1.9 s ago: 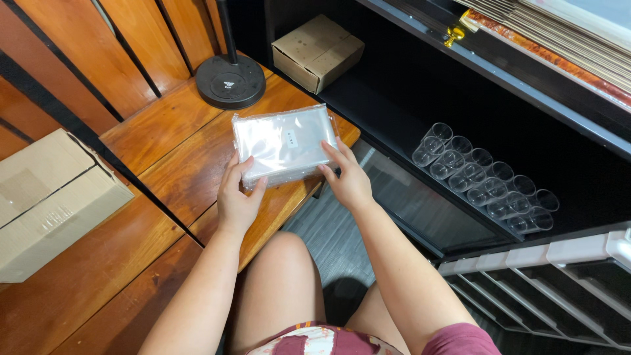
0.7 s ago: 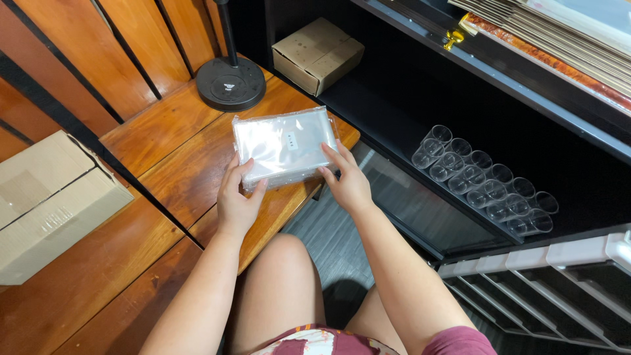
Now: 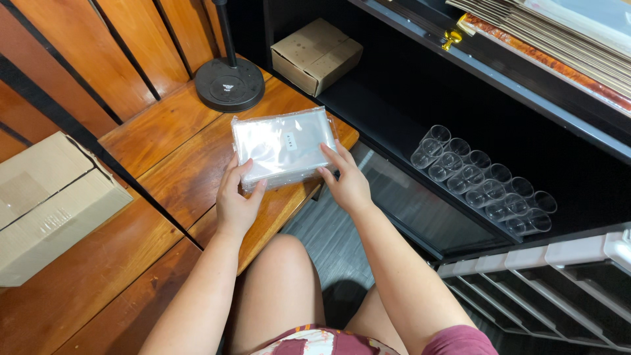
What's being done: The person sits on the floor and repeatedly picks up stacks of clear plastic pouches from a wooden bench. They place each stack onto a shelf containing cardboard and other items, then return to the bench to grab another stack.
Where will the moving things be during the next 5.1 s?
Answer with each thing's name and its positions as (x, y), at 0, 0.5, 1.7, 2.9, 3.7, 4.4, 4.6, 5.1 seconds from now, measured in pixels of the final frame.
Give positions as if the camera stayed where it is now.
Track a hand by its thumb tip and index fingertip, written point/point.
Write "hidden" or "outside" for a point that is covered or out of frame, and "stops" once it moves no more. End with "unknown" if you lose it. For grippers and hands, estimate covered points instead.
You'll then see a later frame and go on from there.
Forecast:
pack of clear plastic pouches with white label: (284, 144) (284, 144) (281, 145) (495, 13) outside outside (622, 13) (619, 15)
left hand: (265, 181)/(252, 161) (265, 181)/(252, 161) (259, 182)/(245, 156) (427, 70)/(420, 28) outside outside outside (536, 2)/(533, 3)
right hand: (319, 169)/(321, 145) (319, 169)/(322, 145) (324, 165)/(325, 145) (552, 81)/(594, 46) outside outside outside outside

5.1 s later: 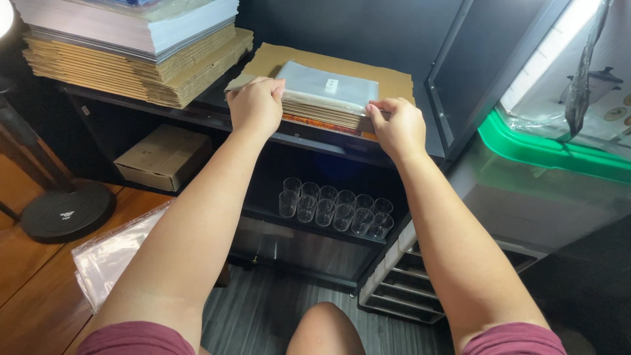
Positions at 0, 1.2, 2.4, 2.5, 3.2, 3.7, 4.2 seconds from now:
pack of clear pouches with red strip and label: (116, 252) (116, 252) (135, 250) (133, 252) stops
left hand: (279, 89)/(281, 89) (212, 237)/(203, 209) (132, 296)/(102, 282) (136, 296)/(101, 282) (133, 298)/(103, 282) stops
right hand: (370, 107)/(372, 106) (252, 211)/(250, 205) (184, 259)/(185, 236) (186, 258)/(185, 236) (192, 258)/(186, 238) stops

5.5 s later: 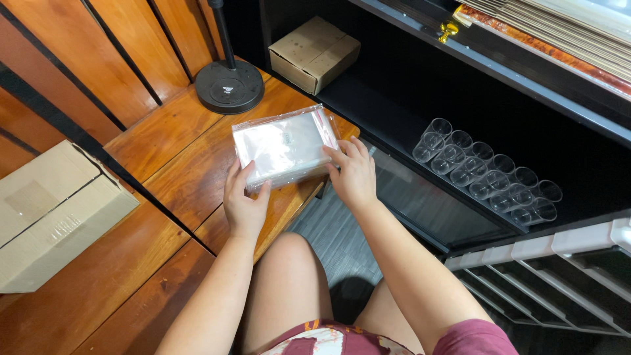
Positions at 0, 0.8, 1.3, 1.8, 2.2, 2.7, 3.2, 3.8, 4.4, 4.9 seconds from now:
pack of clear pouches with red strip and label: (282, 146) (277, 146) (277, 146) (277, 146) (278, 146) (281, 141) (337, 101) outside outside outside
left hand: (268, 184)/(252, 163) (263, 184)/(242, 161) (258, 184)/(238, 161) (257, 183)/(240, 160) (259, 183)/(241, 160) (253, 177)/(237, 152) (298, 157)/(279, 123) (473, 52)/outside outside outside
right hand: (328, 167)/(325, 150) (332, 160)/(324, 144) (330, 162)/(322, 146) (324, 166)/(321, 149) (325, 162)/(322, 148) (328, 156)/(328, 142) (400, 131)/(406, 119) outside outside outside

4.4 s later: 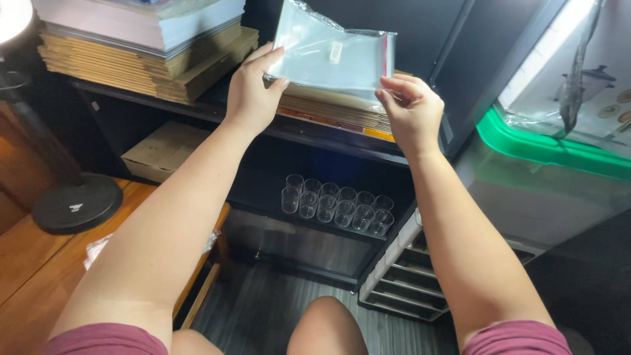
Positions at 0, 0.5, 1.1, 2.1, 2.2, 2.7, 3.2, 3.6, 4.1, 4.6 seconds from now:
pack of clear pouches with red strip and label: (331, 55) (333, 62) (330, 81) (330, 88) stops
left hand: (285, 80)/(282, 47) (290, 73)/(291, 47) (293, 81)/(289, 71) (242, 155)/(212, 124) (219, 178)/(178, 152) (118, 271)/(90, 258) (129, 286)/(111, 269) (130, 285)/(114, 270) (136, 287)/(114, 270) (133, 290)/(115, 271)
right hand: (378, 91)/(382, 80) (371, 90)/(375, 84) (372, 100)/(374, 95) (316, 143)/(313, 135) (297, 160)/(292, 156) (220, 229)/(217, 224) (183, 253)/(181, 231) (186, 251)/(184, 232) (192, 256)/(185, 233) (192, 261)/(186, 236)

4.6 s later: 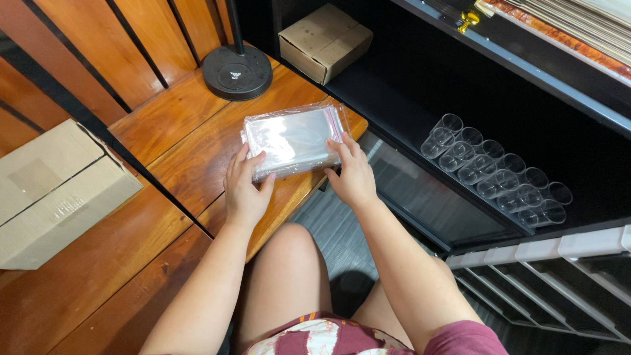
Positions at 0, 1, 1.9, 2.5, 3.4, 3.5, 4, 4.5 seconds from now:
right hand: (326, 172)/(329, 145) (326, 175)/(330, 145) (326, 176)/(330, 145) (325, 172)/(330, 145) (324, 173)/(330, 145) (324, 170)/(330, 144) (334, 164)/(329, 142) (338, 152)/(333, 134)

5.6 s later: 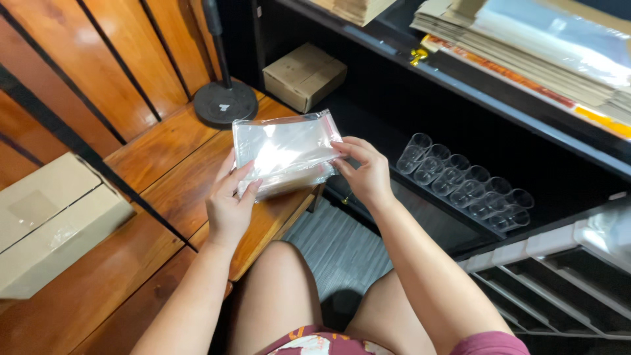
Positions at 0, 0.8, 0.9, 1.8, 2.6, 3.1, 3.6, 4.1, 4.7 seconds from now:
pack of clear pouches with red strip: (286, 148) (509, 24) (546, 5) (569, 16) (564, 31) (549, 37) stops
left hand: (258, 182)/(252, 164) (437, 57)/(446, 28) (458, 42)/(473, 3) (513, 17)/outside (495, 23)/(509, 6) (433, 92)/(447, 47) (271, 179)/(263, 157) (262, 198)/(251, 175) (258, 196)/(255, 180)
right hand: (331, 160)/(332, 143) (554, 88)/(588, 64) (584, 76)/(620, 50) (612, 56)/(629, 41) (608, 67)/(613, 58) (594, 65)/(609, 53) (410, 122)/(411, 115) (320, 176)/(318, 159) (313, 184)/(311, 162)

